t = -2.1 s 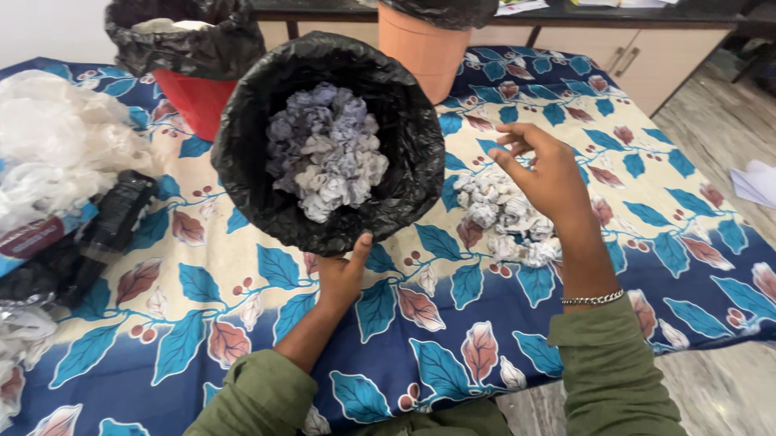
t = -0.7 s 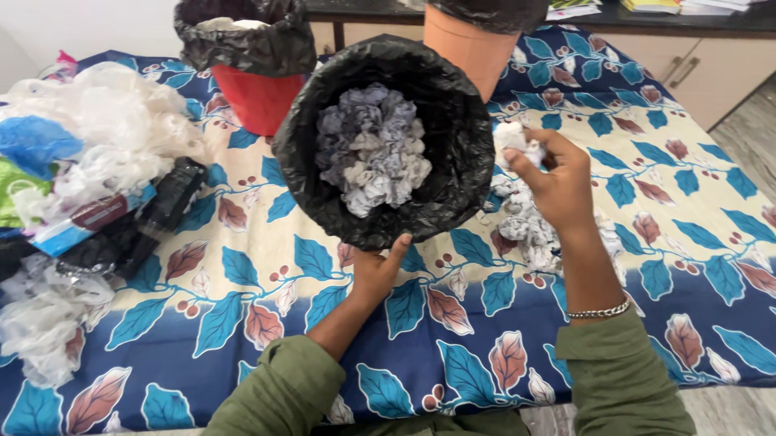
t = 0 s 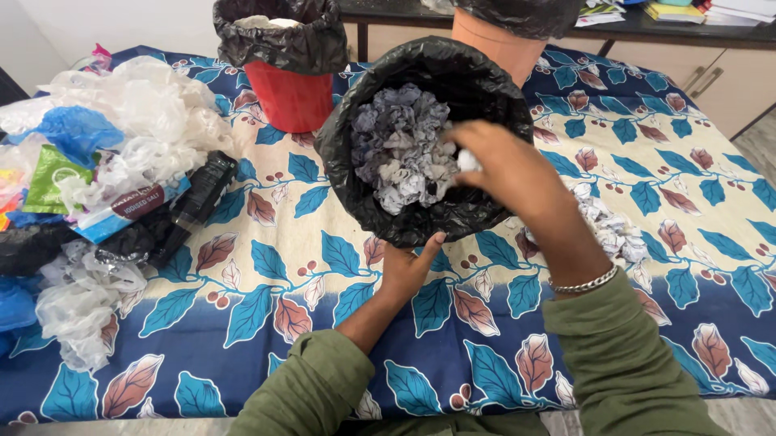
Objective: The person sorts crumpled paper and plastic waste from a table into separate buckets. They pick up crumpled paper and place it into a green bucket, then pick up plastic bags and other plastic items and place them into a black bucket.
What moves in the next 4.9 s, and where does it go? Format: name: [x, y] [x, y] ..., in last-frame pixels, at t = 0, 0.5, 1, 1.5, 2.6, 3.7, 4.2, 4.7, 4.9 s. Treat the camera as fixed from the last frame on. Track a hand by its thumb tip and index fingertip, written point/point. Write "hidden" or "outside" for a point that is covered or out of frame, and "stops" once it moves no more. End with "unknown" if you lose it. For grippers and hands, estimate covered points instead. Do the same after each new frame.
bucket with black liner and crumpled paper: [424, 140] [426, 141] [422, 142] [412, 141] [416, 141] [435, 137] [432, 135] [401, 133] [396, 136]
crumpled white paper wad: [467, 159] [376, 138] hidden hidden hidden hidden hidden hidden hidden
crumpled white paper wad: hidden hidden hidden hidden [516, 197] [385, 116] hidden hidden hidden
left hand: [442, 237]/[439, 229] [437, 236]/[435, 229] [434, 237]/[431, 229] [427, 239]/[427, 233] [429, 240]/[428, 233] [441, 234]/[438, 230] [440, 235]/[438, 228] [421, 237]/[419, 233] [420, 241]/[418, 234]
right hand: [448, 178]/[443, 132] [361, 154]/[369, 115] [525, 144]/[542, 125] [512, 232]/[502, 187] [511, 204]/[507, 194] [390, 125]/[382, 119] [492, 169]/[500, 150] [579, 287]/[596, 259] [585, 291]/[604, 256]

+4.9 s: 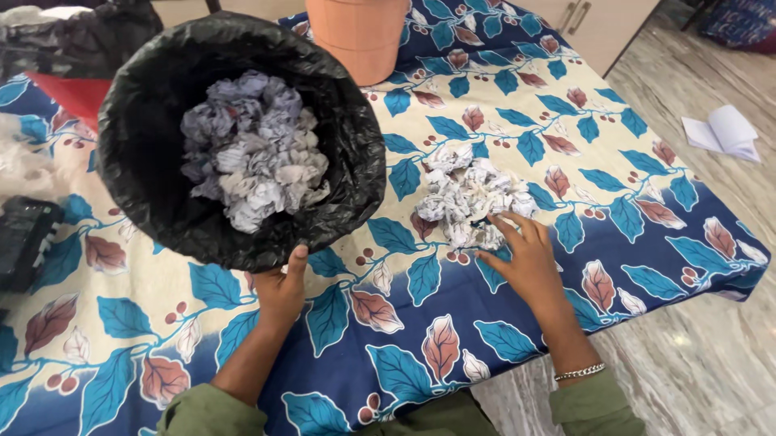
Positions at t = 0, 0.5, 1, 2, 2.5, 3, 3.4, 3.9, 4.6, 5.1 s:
bucket with black liner and crumpled paper: [241, 140] [243, 141] [252, 144] [280, 144] [281, 143] [278, 140] [275, 135] [274, 130] [285, 144] [291, 139]
crumpled white paper wad: [489, 236] [517, 235] [495, 240] [322, 189] [320, 139] [252, 99] [243, 99] hidden hidden hidden
crumpled white paper wad: hidden hidden hidden hidden hidden hidden hidden hidden [451, 212] [427, 210]
left hand: [302, 250]/[300, 242] [304, 251]/[302, 242] [308, 252]/[307, 246] [317, 248]/[318, 236] [317, 250]/[316, 238] [317, 247]/[317, 238] [308, 244]/[307, 234] [309, 249]/[303, 238] [181, 90]/[159, 67] [208, 65]/[198, 41]
right hand: [480, 257]/[490, 219] [517, 243]/[522, 219] [464, 250]/[487, 231] [316, 218]/[330, 170] [314, 186]/[319, 135] [266, 125]/[263, 73] [259, 113]/[254, 83] [373, 157]/[378, 132] [382, 151]/[386, 123] [418, 239]/[418, 184]

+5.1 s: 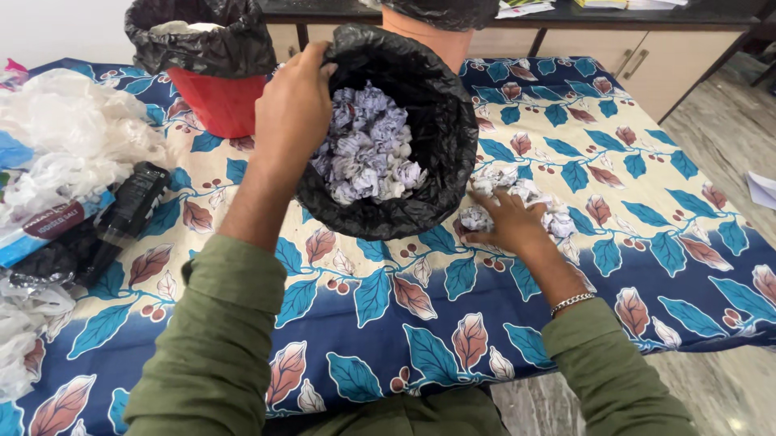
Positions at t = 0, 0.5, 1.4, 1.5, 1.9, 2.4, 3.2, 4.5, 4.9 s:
bucket with black liner and crumpled paper: [377, 132] [379, 134] [377, 136] [378, 136] [381, 148] [375, 141] [373, 132] [384, 133] [382, 131]
crumpled white paper wad: [478, 217] [474, 209] [390, 152] [390, 150] [362, 112] [368, 119] hidden hidden hidden
crumpled white paper wad: hidden hidden hidden hidden hidden hidden [525, 215] [515, 213] [521, 159]
left hand: [326, 66]/[322, 47] [328, 71]/[324, 54] [317, 78]/[314, 55] [319, 78]/[314, 46] [332, 89]/[325, 76] [318, 83]/[310, 74] [302, 78]/[296, 73] [322, 73]/[310, 70] [322, 72]/[309, 70]
right hand: [464, 243]/[470, 193] [465, 227]/[468, 196] [389, 176]/[391, 136] [385, 175]/[391, 134] [355, 131]/[374, 93] [380, 145]/[385, 90] [369, 139]/[375, 113] [514, 229]/[501, 208] [514, 158]/[522, 138]

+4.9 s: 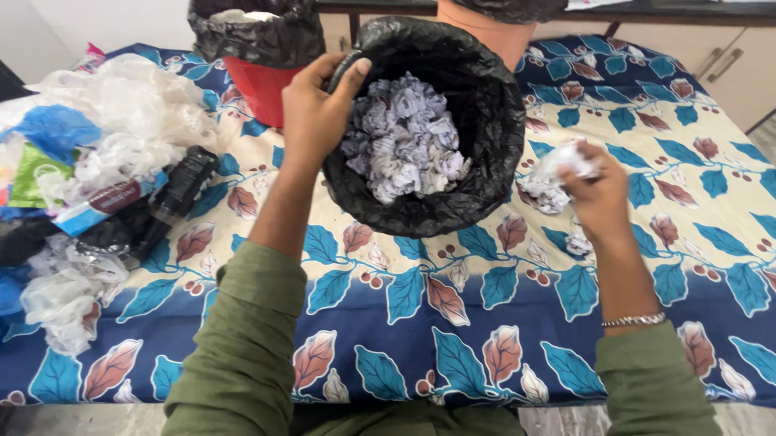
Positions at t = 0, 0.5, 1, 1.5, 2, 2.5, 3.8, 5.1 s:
bucket with black liner and crumpled paper: [420, 126] [418, 130] [417, 128] [411, 130] [417, 129] [417, 128] [412, 121] [397, 128]
crumpled white paper wad: [565, 163] [372, 116] [432, 156] hidden hidden hidden hidden hidden
crumpled white paper wad: hidden hidden [533, 183] [533, 183] [534, 180] [523, 181] [353, 97] hidden
crumpled white paper wad: hidden hidden hidden hidden hidden hidden [509, 168] [532, 182]
left hand: [364, 63]/[352, 61] [369, 64]/[355, 57] [360, 64]/[350, 61] [355, 63]/[343, 59] [364, 63]/[350, 59] [366, 62]/[351, 60] [354, 58]/[343, 54] [334, 62]/[323, 61]
right hand: [558, 162]/[568, 141] [365, 125]/[377, 101] [418, 171]/[437, 138] [514, 206]/[529, 172] [521, 191]/[528, 171] [511, 195]/[515, 176] [389, 113]/[374, 74] [521, 202]/[543, 186]

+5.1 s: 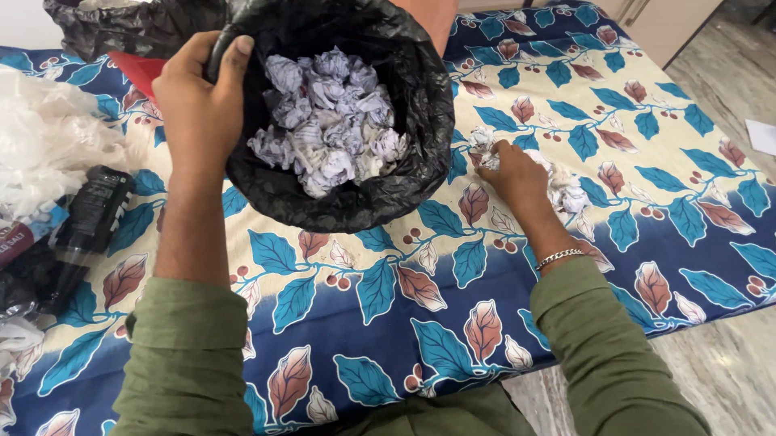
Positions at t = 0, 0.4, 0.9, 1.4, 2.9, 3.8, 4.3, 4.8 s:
bucket with black liner and crumpled paper: [333, 113] [334, 109] [335, 108] [351, 110] [345, 106] [339, 105] [338, 108] [347, 109]
crumpled white paper wad: [486, 149] [486, 143] [483, 131] [464, 85] hidden hidden hidden hidden
crumpled white paper wad: hidden hidden hidden hidden [529, 177] [528, 169] [493, 161] [515, 106]
left hand: [242, 42]/[229, 43] [245, 36]/[233, 41] [252, 37]/[240, 40] [266, 31]/[250, 31] [256, 43]/[244, 46] [254, 41]/[241, 43] [254, 40]/[239, 42] [264, 40]/[247, 45]
right hand: [478, 171]/[497, 151] [496, 136]/[496, 104] [473, 140]/[482, 117] [456, 105]/[478, 77] [357, 145]/[361, 117] [520, 180]/[523, 152] [494, 172]/[494, 152] [518, 103]/[518, 89]

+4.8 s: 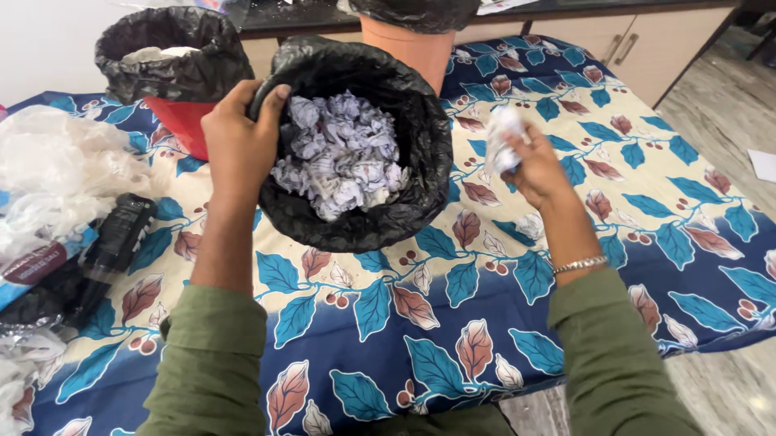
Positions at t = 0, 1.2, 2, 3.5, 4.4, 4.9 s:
crumpled white paper wad: [504, 139] [342, 158] [342, 158] [342, 158] hidden hidden
crumpled white paper wad: [532, 225] [532, 225] [523, 211] [517, 212] [285, 124] [311, 113]
right hand: [507, 136]/[507, 124] [442, 166]/[446, 154] [514, 225]/[527, 203] [511, 218]/[510, 208] [295, 142]/[292, 96] [336, 128]/[337, 99]

